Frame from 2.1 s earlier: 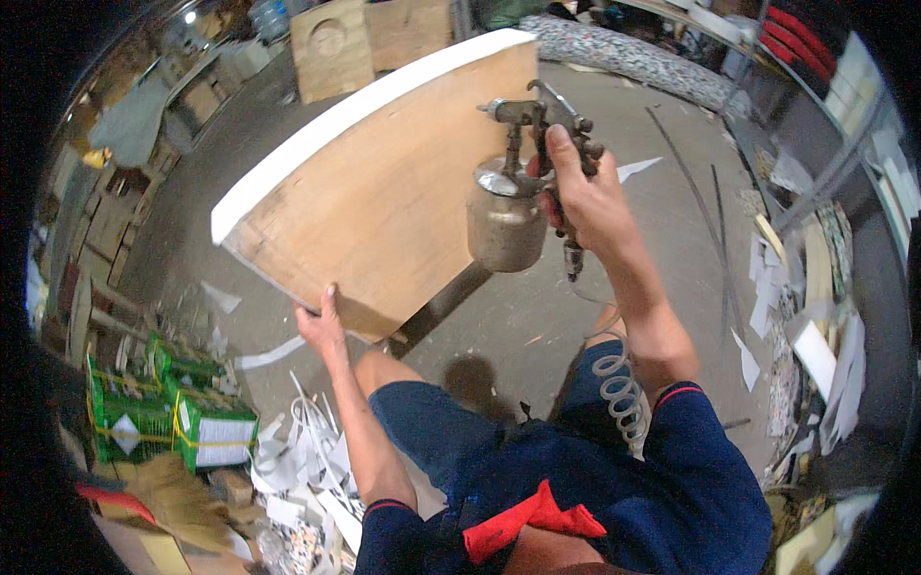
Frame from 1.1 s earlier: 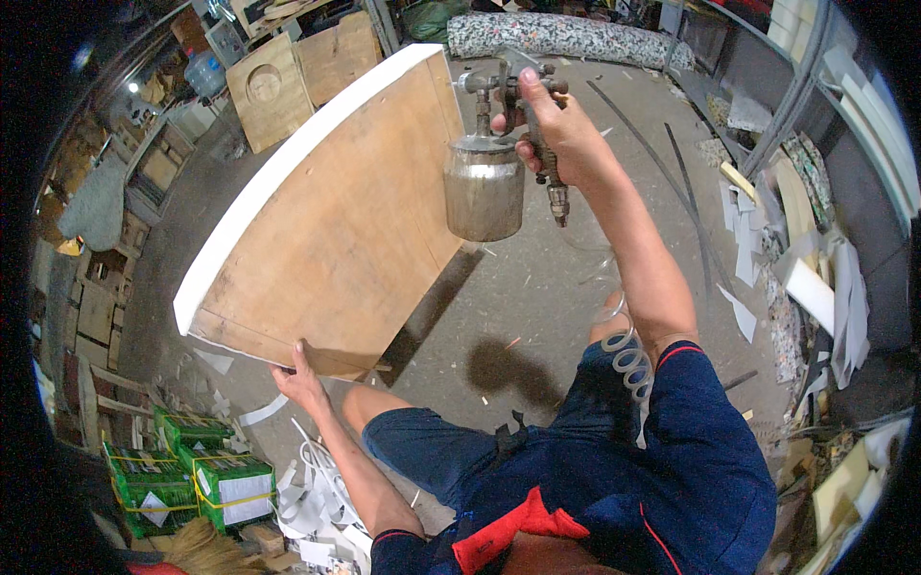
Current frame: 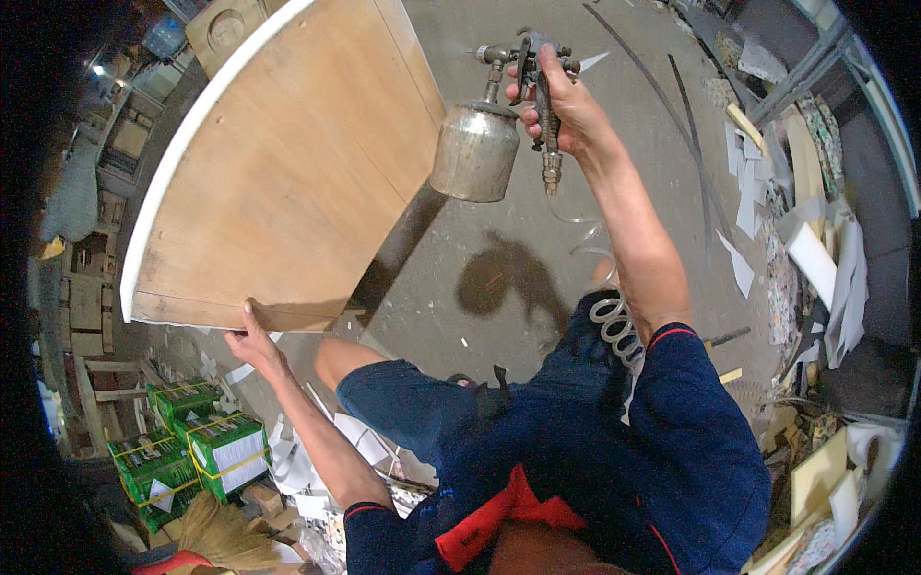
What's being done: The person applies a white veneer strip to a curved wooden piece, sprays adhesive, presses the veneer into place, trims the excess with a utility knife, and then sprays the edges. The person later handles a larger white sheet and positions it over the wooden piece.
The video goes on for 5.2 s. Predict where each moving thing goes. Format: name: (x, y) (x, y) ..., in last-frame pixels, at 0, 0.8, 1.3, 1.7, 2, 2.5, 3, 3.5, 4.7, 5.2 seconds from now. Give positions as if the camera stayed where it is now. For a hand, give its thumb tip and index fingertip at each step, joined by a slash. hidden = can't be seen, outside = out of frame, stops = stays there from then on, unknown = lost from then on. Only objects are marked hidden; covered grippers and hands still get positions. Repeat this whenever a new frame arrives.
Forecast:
curved wooden piece with white edge strip: (281, 172) (286, 196) (283, 214) (289, 195) (293, 183) (288, 162) (293, 156) (294, 164) (281, 175) (282, 198)
metal spray gun with canister: (492, 118) (508, 197) (475, 232) (498, 218) (484, 213) (480, 159) (506, 105) (415, 147) (407, 274) (430, 280)
left hand: (245, 303)/(236, 310) (241, 301)/(227, 304) (240, 300)/(230, 301) (235, 304)/(231, 301) (237, 307)/(234, 302) (243, 307)/(241, 304) (240, 302)/(244, 297) (238, 317)/(244, 299) (214, 341)/(231, 299) (204, 337)/(217, 303)
right hand: (547, 48)/(516, 76) (511, 157)/(508, 172) (476, 230)/(485, 229) (494, 203)/(501, 205) (493, 193)/(497, 207) (496, 135)/(501, 146) (501, 79)/(509, 95) (431, 122)/(452, 141) (409, 268)/(413, 255) (438, 282)/(435, 260)

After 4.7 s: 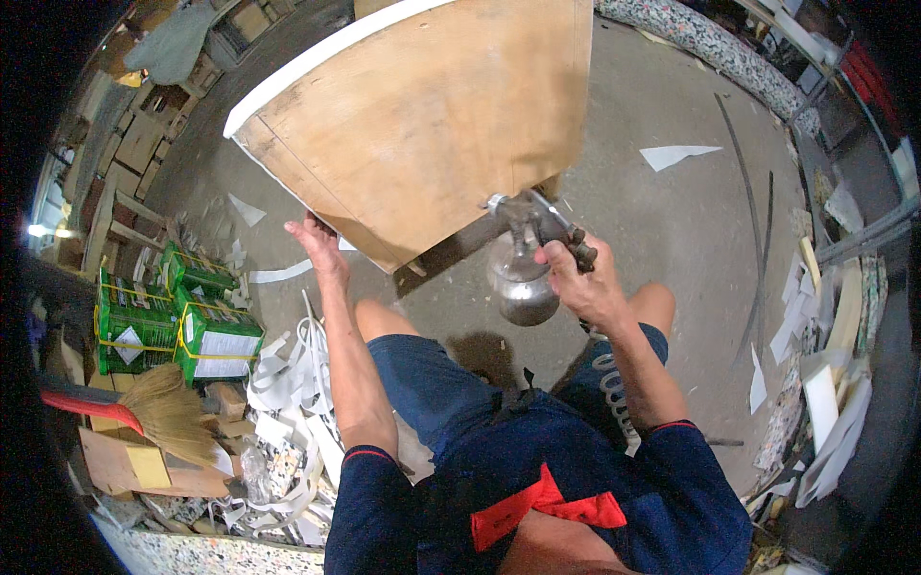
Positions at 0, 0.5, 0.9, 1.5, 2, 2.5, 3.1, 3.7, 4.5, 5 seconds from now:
curved wooden piece with white edge strip: (424, 115) (416, 142) (414, 156) (418, 168) (408, 190) (398, 211) (387, 147) (411, 117) (494, 91) (351, 174)
metal spray gun with canister: (530, 252) (535, 268) (566, 266) (539, 282) (549, 289) (487, 316) (497, 262) (445, 223) (532, 265) (420, 298)
left hand: (283, 227)/(314, 199) (277, 217)/(299, 197) (274, 216)/(298, 195) (276, 214)/(297, 196) (251, 208)/(287, 190) (212, 184)/(262, 165) (224, 216)/(280, 179) (283, 236)/(328, 211) (195, 204)/(241, 173) (185, 160)/(244, 143)
right hand: (540, 246)/(537, 240) (545, 272)/(545, 253) (570, 270)/(574, 255) (539, 287)/(546, 277) (549, 284)/(554, 280) (503, 300)/(500, 317) (508, 282)/(506, 239) (467, 233)/(469, 217) (531, 266)/(523, 231) (449, 282)/(433, 296)

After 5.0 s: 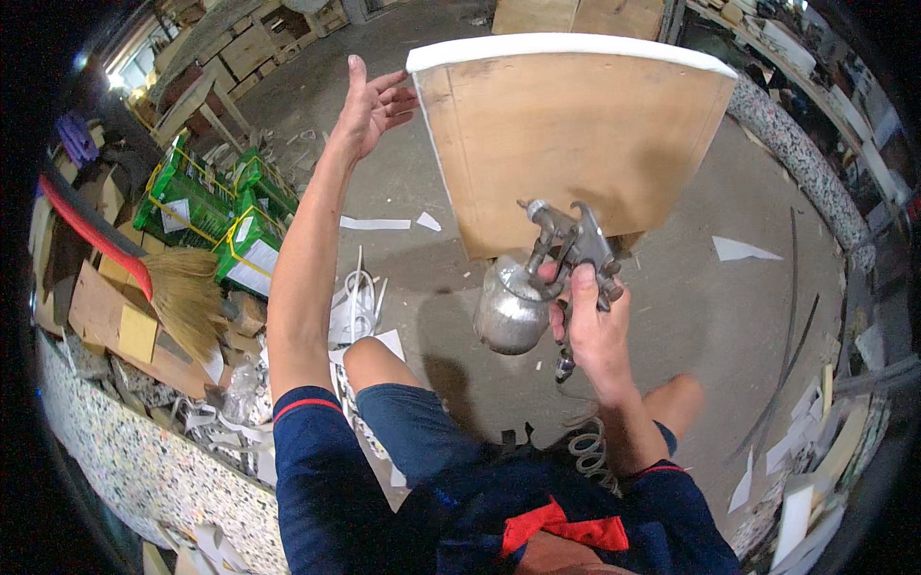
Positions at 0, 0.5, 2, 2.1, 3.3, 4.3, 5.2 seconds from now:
curved wooden piece with white edge strip: (568, 137) (525, 116) (551, 173) (551, 176) hidden (533, 197) (592, 143)
metal spray gun with canister: (540, 270) (363, 203) (410, 267) (408, 275) (414, 321) (550, 335) (787, 350)
left hand: (349, 62)/(398, 80) (370, 97)/(427, 114) (480, 4)/(446, 68) (480, 5)/(446, 68) unknown
right hand: (576, 263)/(546, 275) (484, 179)/(467, 188) (498, 227)/(477, 222) (502, 235)/(480, 229) (520, 295)/(512, 312) (541, 323)/(553, 319) (713, 321)/(704, 327)

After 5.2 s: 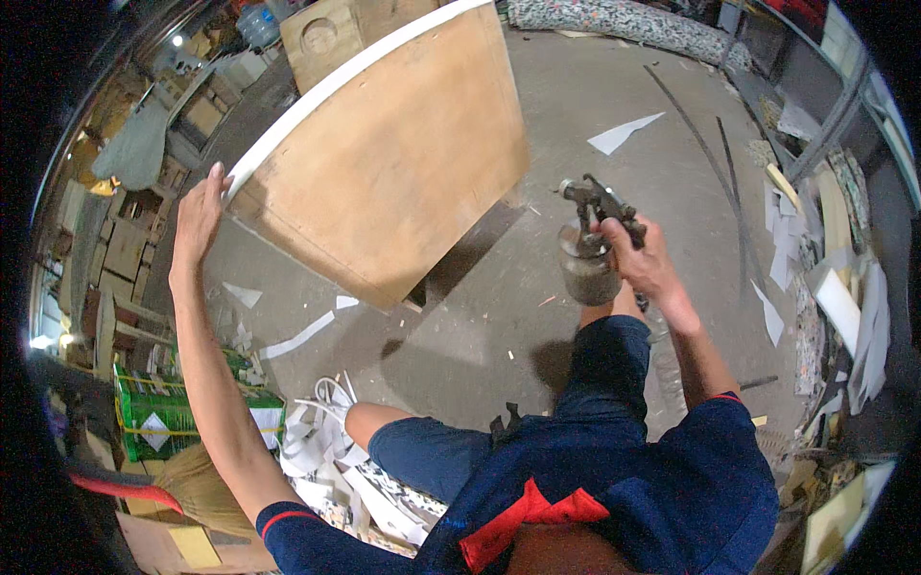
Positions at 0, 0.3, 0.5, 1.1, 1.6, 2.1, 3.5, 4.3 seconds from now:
curved wooden piece with white edge strip: (381, 165) (387, 152) (390, 154) (383, 153) (375, 169) (393, 162) (390, 166) (416, 175)
metal spray gun with canister: (593, 237) (672, 235) (708, 286) (763, 398) (748, 413) (754, 418) (758, 412) (758, 412)
left hand: (215, 165)/(222, 184) (211, 171)/(223, 184) (208, 191)/(213, 184) (217, 175)/(213, 160) (199, 191)/(196, 174) (200, 194)/(216, 198) (279, 271)/(299, 262) (303, 290)/(319, 278)
right hand: (603, 223)/(603, 233) (691, 227)/(689, 246) (719, 275)/(711, 284) (759, 400)/(760, 401) (744, 426)/(745, 428) (749, 412)/(754, 427) (583, 58)/(554, 73) (619, 91)/(580, 87)

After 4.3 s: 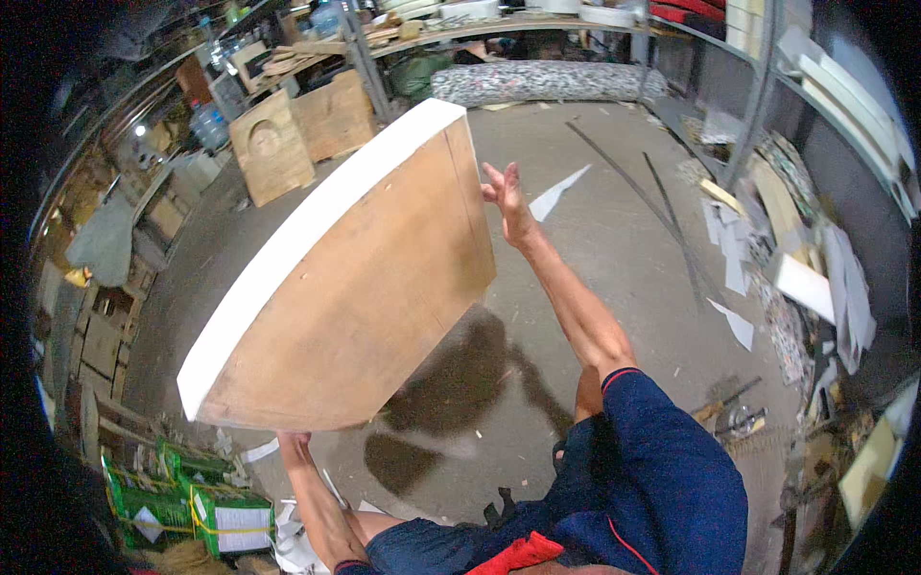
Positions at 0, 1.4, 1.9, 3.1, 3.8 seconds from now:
curved wooden piece with white edge strip: (353, 280) (492, 324) (489, 328) (502, 312) (502, 312)
metal spray gun with canister: (744, 423) (744, 423) (744, 423) (785, 413) (792, 392)
left hand: (270, 395)/(283, 383) (465, 422)/(487, 432) (439, 395)/(440, 383) (454, 384)/(424, 361) (463, 357)/(437, 333)
right hand: (517, 164)/(488, 167) (696, 383)/(704, 384) (647, 543)/(655, 547) (771, 421)/(765, 428) (784, 404)/(777, 411)

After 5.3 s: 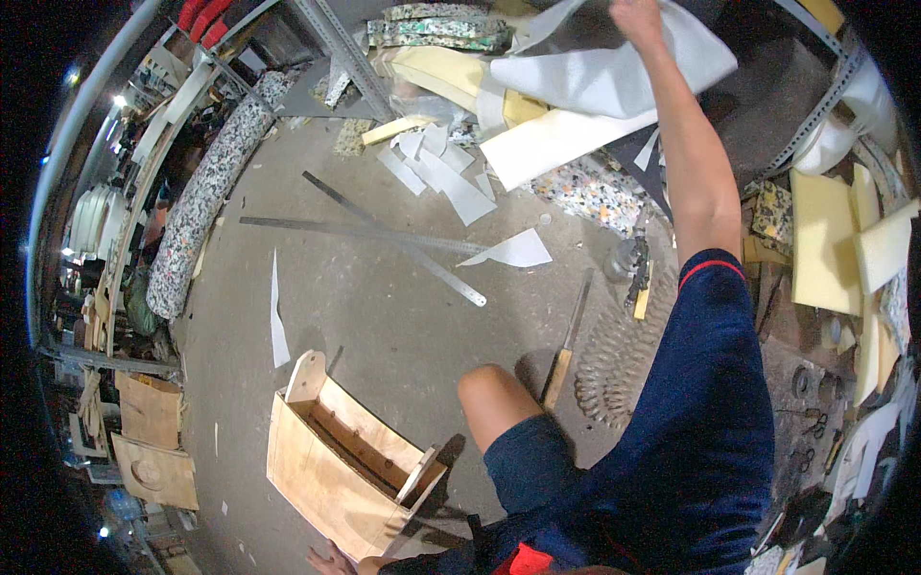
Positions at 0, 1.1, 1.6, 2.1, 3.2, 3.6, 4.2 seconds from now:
large white sheet: (626, 69) (462, 374) (470, 371) (474, 299) (494, 341) (499, 345) (487, 335)
left hand: (332, 541)/(309, 545) (445, 384)/(435, 369) (437, 388)/(440, 374) (518, 385)/(539, 373) (484, 400)/(482, 388) (517, 413)/(520, 405) (470, 393)/(484, 404)
right hand: outside (447, 415)/(466, 351) (447, 315)/(458, 307) (473, 10)/outside (533, 80)/(530, 71) (560, 80)/(557, 67) (462, 98)/(470, 72)

